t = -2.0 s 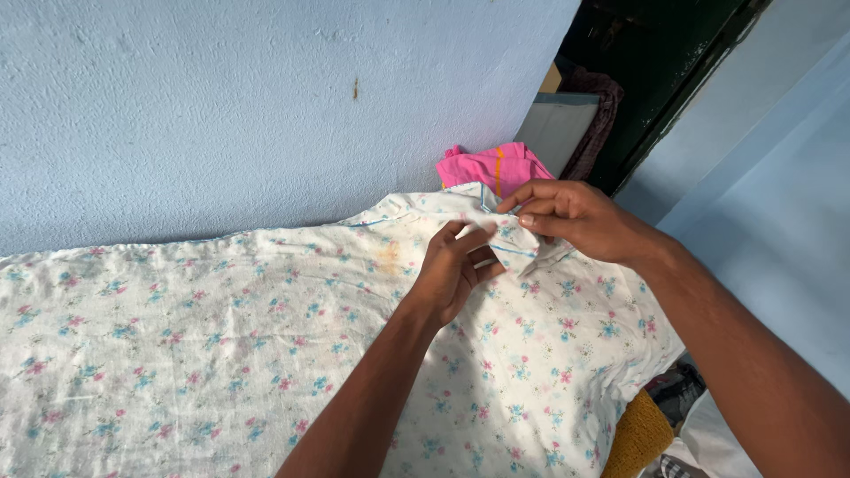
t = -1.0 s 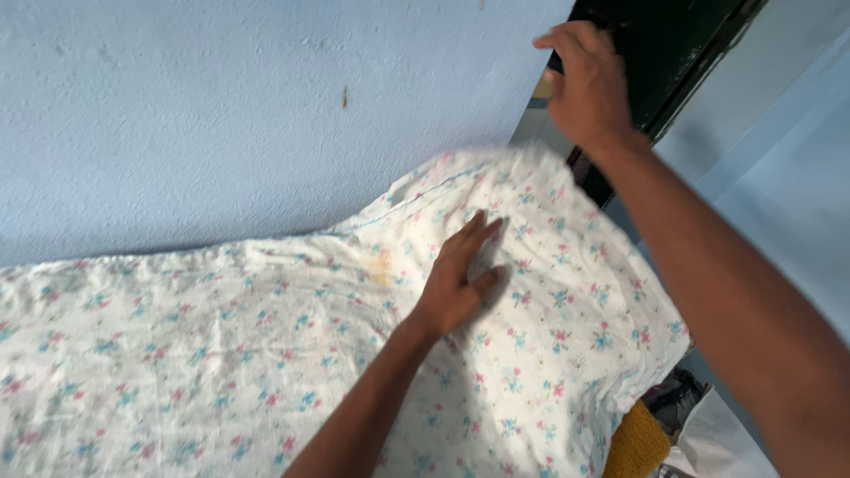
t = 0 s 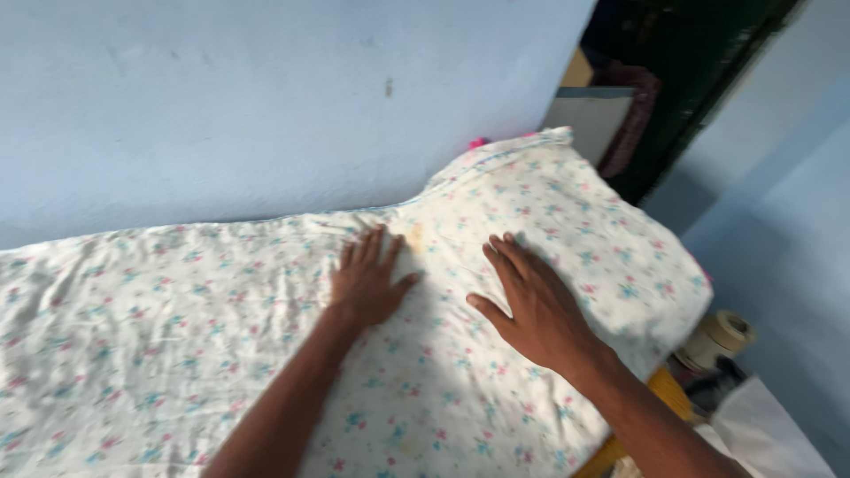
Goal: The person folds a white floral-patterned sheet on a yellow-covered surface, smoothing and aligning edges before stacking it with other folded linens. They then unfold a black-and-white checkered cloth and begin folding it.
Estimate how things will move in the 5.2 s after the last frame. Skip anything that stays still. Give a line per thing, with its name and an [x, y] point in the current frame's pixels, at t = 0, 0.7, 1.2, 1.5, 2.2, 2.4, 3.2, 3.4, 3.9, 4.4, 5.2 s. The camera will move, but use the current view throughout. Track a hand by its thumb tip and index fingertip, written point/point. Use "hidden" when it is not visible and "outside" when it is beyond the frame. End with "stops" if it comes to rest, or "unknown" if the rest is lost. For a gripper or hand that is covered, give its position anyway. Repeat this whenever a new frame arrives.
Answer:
white floral-patterned sheet: [339, 343] [339, 343] [339, 343] [339, 343] [311, 362] [318, 367] [338, 347] [331, 335] [329, 323] [295, 328] [325, 348]
left hand: [417, 277]/[395, 237] [338, 453]/[328, 377] outside/[176, 415] [373, 446]/[316, 378] [601, 319]/[557, 264] [592, 282]/[545, 241] [606, 261]/[592, 260] [578, 248]/[575, 242] [556, 214]/[541, 194] [493, 182]/[526, 175] [410, 183]/[413, 143]
right hand: [477, 302]/[496, 249] [423, 412]/[445, 333] [419, 423]/[418, 359] [527, 369]/[524, 338] [684, 337]/[660, 324] [711, 334]/[672, 312] [620, 278]/[611, 269] [603, 272]/[595, 263] [561, 288]/[551, 275] [518, 318]/[508, 298] [432, 349]/[413, 284]

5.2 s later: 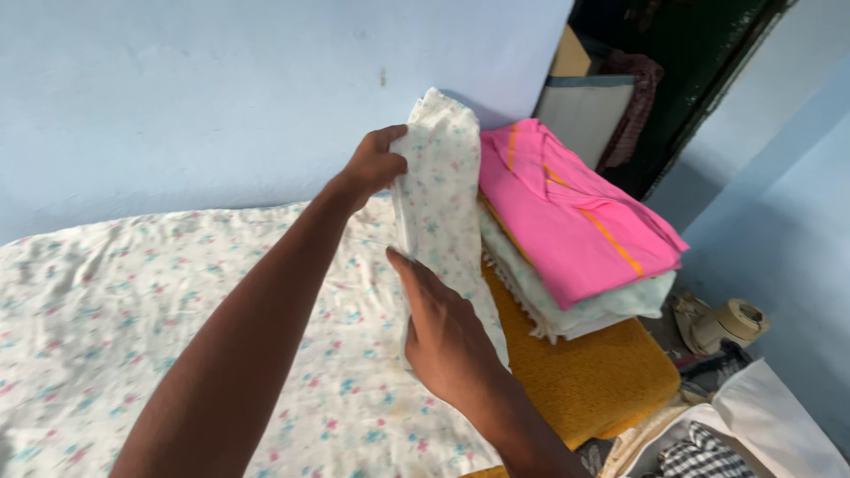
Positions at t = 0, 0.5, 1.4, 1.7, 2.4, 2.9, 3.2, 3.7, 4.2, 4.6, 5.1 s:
white floral-patterned sheet: [325, 319] [179, 356] [13, 389] [55, 376] [55, 376] [55, 376] [55, 376] [55, 376] [106, 371] [113, 349] [112, 337]
left hand: [401, 168]/[404, 131] [237, 195]/[248, 155] outside outside [140, 309]/[80, 279] [214, 323]/[167, 272] [213, 319]/[166, 268] [213, 316]/[169, 265] [307, 371]/[318, 325] [337, 392]/[351, 334] [339, 369]/[358, 338]
right hand: [418, 311]/[397, 251] [229, 344]/[216, 286] outside outside [278, 354]/[274, 319] [203, 281]/[184, 258] [201, 269]/[183, 247] [300, 234]/[289, 212] [301, 233]/[330, 232] [317, 183]/[325, 176] [305, 215]/[306, 215]

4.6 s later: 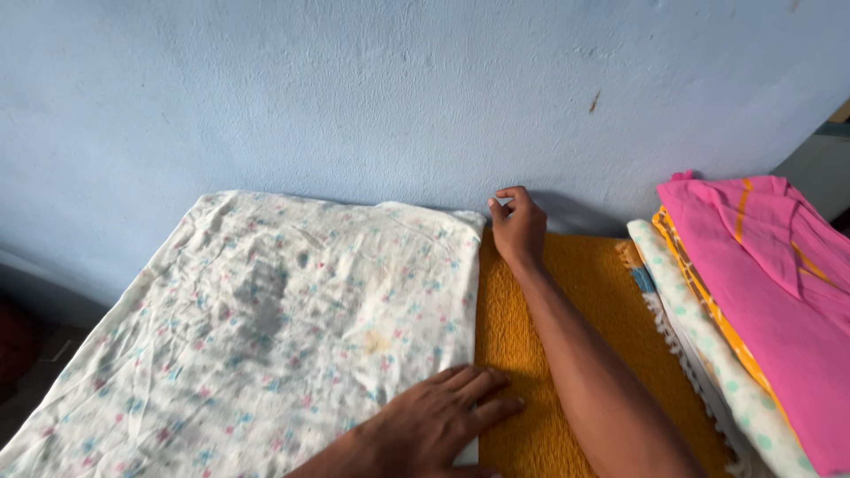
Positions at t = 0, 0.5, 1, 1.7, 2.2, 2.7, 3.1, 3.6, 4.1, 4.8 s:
white floral-patterned sheet: [292, 332] [293, 319] [291, 323] [278, 364] [367, 175] [507, 297] [466, 360] [456, 359] [452, 346] [434, 346]
left hand: [492, 468]/[517, 402] [496, 438]/[518, 403] [496, 439]/[520, 409] [442, 445]/[434, 399] [292, 189]/[314, 140] [305, 305]/[342, 313] [227, 454]/[248, 477] [267, 355]/[257, 336] [364, 241]/[343, 252] [301, 247]/[283, 259]
right hand: [492, 200]/[501, 195] [472, 233]/[472, 232] [490, 202]/[489, 202] [471, 208]/[478, 172] [582, 114]/[578, 87] [719, 384]/[727, 334] [687, 475]/[685, 467] [626, 333]/[646, 355] [569, 246]/[591, 256] [583, 266]/[600, 271]

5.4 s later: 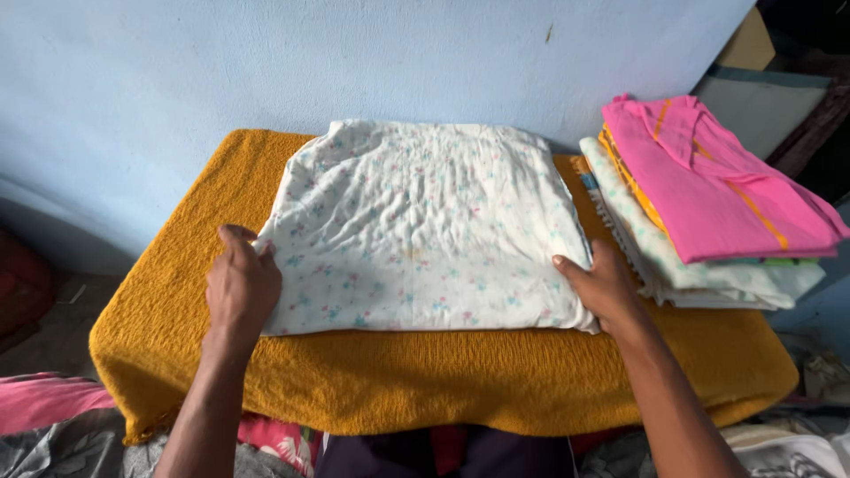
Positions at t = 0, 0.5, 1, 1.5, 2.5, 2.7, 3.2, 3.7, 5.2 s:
white floral-patterned sheet: [425, 232] [428, 268] [428, 233] [419, 225] [426, 223] [428, 225] [424, 252] stops
left hand: [272, 249]/[249, 240] [294, 230]/[265, 248] [357, 151]/[350, 127] [327, 165]/[332, 157] [325, 215]/[333, 191] [330, 179]/[322, 198] [331, 164]/[303, 166] [321, 153]/[305, 146] [327, 147]/[322, 124]
right hand: [557, 261]/[568, 256] [558, 251]/[577, 230] [480, 158]/[485, 127] [512, 176]/[507, 170] [549, 209]/[537, 201] [558, 277]/[551, 281] [492, 184]/[502, 184] [523, 166]/[525, 160] [507, 151]/[510, 137]

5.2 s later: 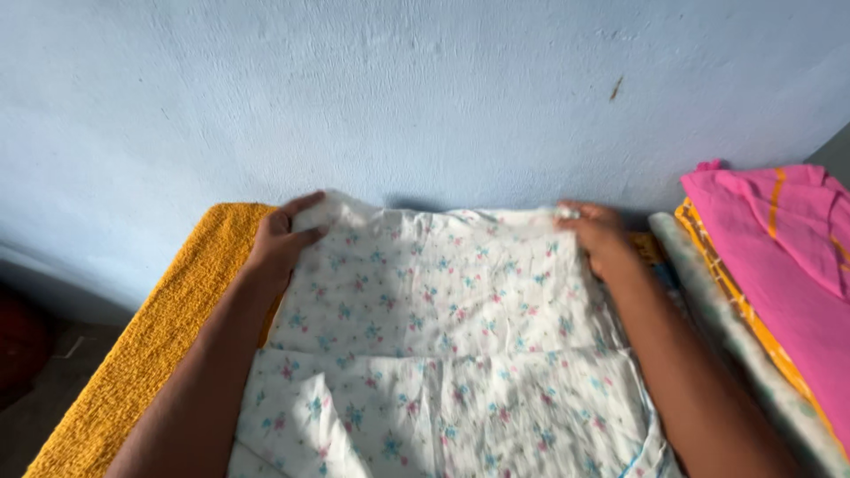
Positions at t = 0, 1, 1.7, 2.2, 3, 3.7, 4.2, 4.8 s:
white floral-patterned sheet: [438, 352] [448, 379] [444, 380] [451, 380] [447, 381] [450, 373] [444, 383] [434, 402]
left hand: [324, 221]/[319, 188] [298, 248]/[319, 214] [331, 262]/[331, 238] [343, 256]/[340, 238] [341, 258]/[338, 238] [338, 255]/[337, 234] [331, 251]/[330, 233] [351, 318]/[365, 267]
right hand: [549, 218]/[553, 198] [593, 236]/[582, 227] [550, 257]/[543, 257] [541, 264]/[520, 237] [587, 251]/[569, 233] [565, 237]/[546, 220] [611, 286]/[590, 283] [562, 337]/[555, 286]

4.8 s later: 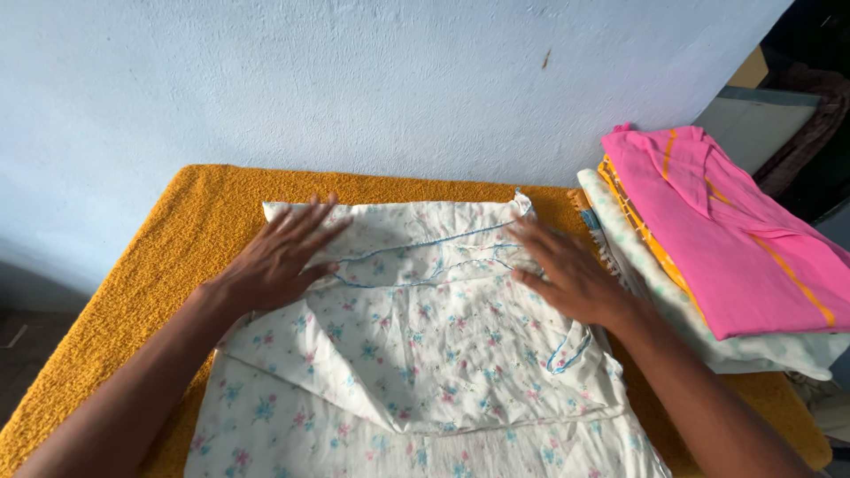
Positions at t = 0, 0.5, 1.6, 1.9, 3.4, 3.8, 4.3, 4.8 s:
white floral-patterned sheet: [412, 339] [428, 340] [420, 321] [432, 315] [432, 309] [424, 323] [432, 329] [432, 329]
left hand: [334, 266]/[345, 222] [306, 344]/[314, 309] [309, 223]/[282, 187] [304, 222]/[277, 185] [240, 391]/[215, 344] [230, 458]/[212, 383] [374, 383]/[317, 330] [359, 315]/[323, 281]
right hand: [520, 271]/[514, 230] [614, 408]/[577, 361] [517, 258]/[508, 236] [597, 181]/[616, 154] [614, 361]/[606, 359] [625, 405]/[611, 383] [505, 397]/[529, 335] [509, 315]/[546, 256]

